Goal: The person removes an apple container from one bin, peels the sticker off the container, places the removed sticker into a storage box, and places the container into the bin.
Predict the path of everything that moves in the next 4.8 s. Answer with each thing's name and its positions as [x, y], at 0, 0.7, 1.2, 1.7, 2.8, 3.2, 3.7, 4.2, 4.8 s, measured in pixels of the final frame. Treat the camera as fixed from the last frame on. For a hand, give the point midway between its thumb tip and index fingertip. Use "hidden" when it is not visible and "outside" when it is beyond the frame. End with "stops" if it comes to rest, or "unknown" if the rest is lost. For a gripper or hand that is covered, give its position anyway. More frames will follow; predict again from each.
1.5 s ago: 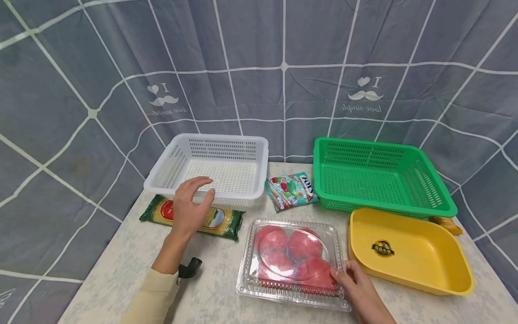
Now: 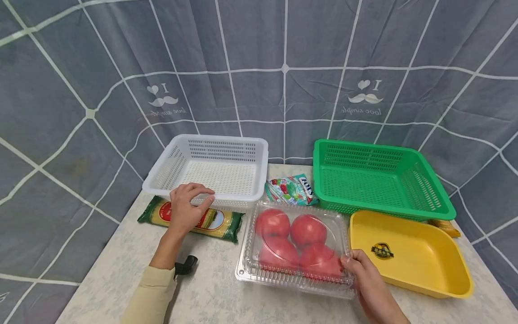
clear plastic container of red fruit: [295, 248] [282, 224] [270, 205] [258, 190] [240, 158] [234, 158] [229, 155] [223, 158] [220, 166]
right hand: [340, 258] [328, 235] [315, 216] [302, 197] [266, 159] [256, 155] [251, 147] [249, 146] [247, 155]

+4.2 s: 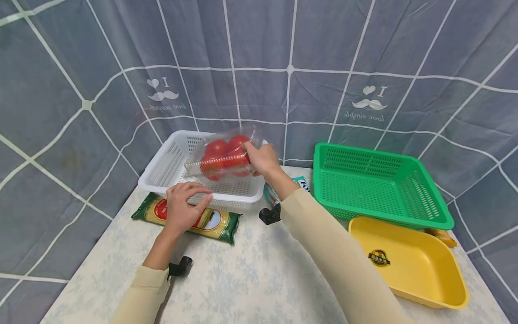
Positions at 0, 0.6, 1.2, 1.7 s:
clear plastic container of red fruit: [223, 157] [220, 166] [216, 166] [214, 168]
right hand: [251, 147] [248, 156] [236, 165] [238, 162]

